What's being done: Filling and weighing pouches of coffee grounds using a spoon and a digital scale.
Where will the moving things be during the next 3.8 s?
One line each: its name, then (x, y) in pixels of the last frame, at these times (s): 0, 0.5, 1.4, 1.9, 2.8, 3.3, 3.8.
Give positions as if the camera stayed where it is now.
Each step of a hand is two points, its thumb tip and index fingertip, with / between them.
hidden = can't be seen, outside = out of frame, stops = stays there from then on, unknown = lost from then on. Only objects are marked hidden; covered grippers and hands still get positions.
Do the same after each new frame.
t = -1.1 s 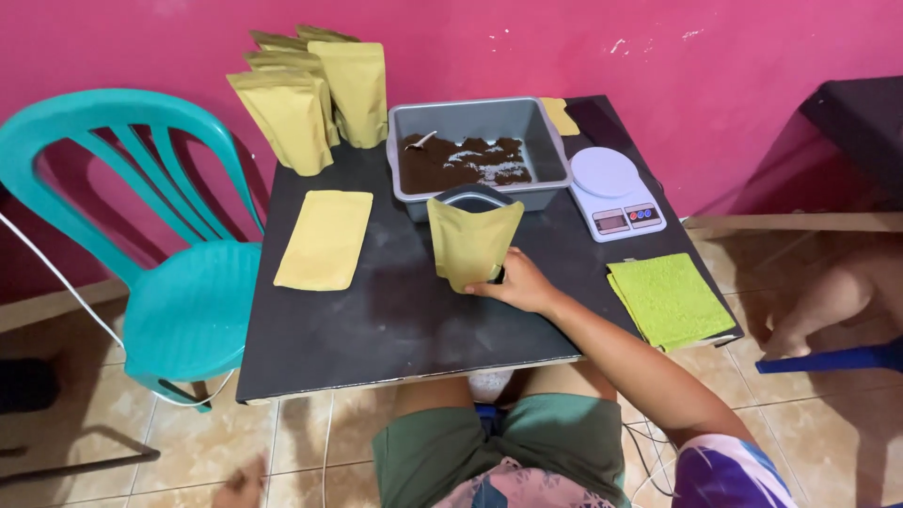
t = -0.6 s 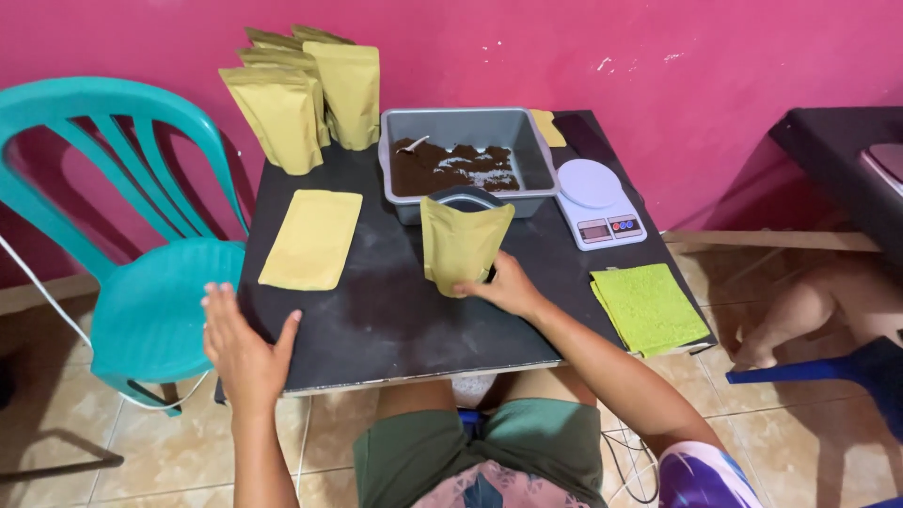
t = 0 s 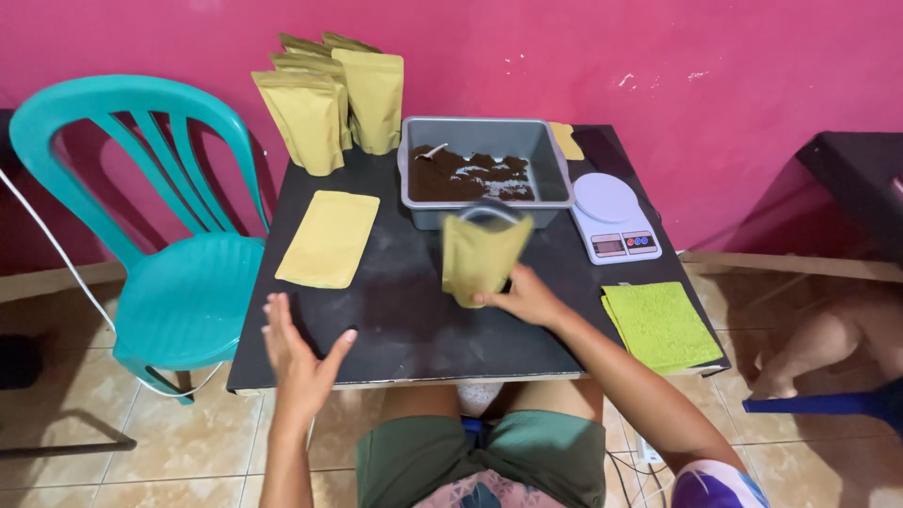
yellow-brown stand-up pouch: (484, 255) (482, 272) (497, 276) (516, 289) (511, 308) (496, 304) (370, 189)
left hand: (355, 337)/(281, 294) (508, 262)/(514, 205) (469, 247)/(460, 242) (483, 266)/(483, 262) (482, 283)/(478, 282) (472, 274)/(469, 278) (336, 135)/(338, 132)
right hand: (475, 302)/(479, 276) (521, 242)/(521, 241) (546, 262)/(565, 276) (538, 273)/(552, 273) (550, 278)/(571, 289) (541, 284)/(550, 295) (561, 250)/(556, 245)

